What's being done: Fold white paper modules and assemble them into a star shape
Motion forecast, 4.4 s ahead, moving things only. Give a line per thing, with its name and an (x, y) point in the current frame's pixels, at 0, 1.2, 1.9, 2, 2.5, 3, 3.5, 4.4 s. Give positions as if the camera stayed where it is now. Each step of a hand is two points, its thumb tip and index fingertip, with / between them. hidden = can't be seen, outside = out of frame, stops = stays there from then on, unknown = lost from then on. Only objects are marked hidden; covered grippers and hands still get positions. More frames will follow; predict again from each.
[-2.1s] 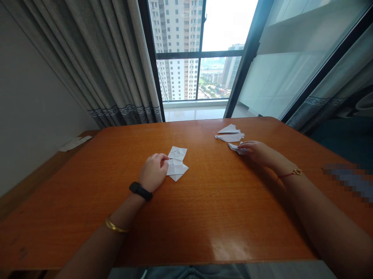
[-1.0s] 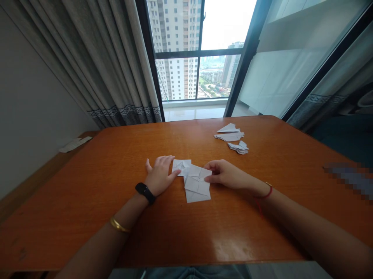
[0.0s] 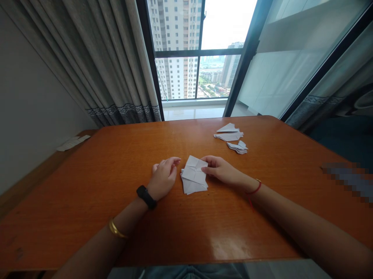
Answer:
stack of folded white paper squares: (195, 173) (193, 185) (193, 179) (193, 178) (195, 185) (198, 170) (192, 170) (192, 170)
left hand: (176, 168)/(181, 162) (194, 194)/(186, 175) (188, 169)/(183, 172) (190, 169)/(184, 172) (195, 196)/(187, 176) (188, 176)/(184, 156) (188, 175)/(187, 165) (188, 172)/(187, 174)
right hand: (200, 171)/(198, 168) (200, 191)/(203, 173) (201, 166)/(195, 167) (204, 165)/(195, 165) (200, 181)/(195, 172) (199, 174)/(200, 174) (199, 172)/(201, 175) (198, 174)/(196, 171)

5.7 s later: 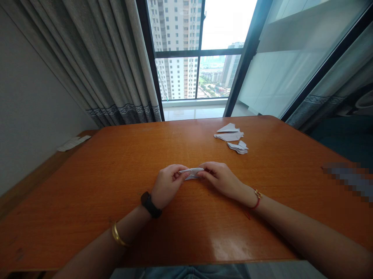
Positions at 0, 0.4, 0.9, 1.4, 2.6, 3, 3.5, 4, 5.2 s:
stack of folded white paper squares: (192, 173) (200, 166) (251, 164) stops
left hand: (189, 173)/(189, 173) (185, 167)/(183, 163) (185, 167)/(185, 168) (186, 168)/(186, 169) (203, 197)/(194, 204) (202, 196)/(196, 201) stops
right hand: (199, 173)/(200, 176) (208, 162)/(214, 170) (248, 162)/(256, 163) unknown

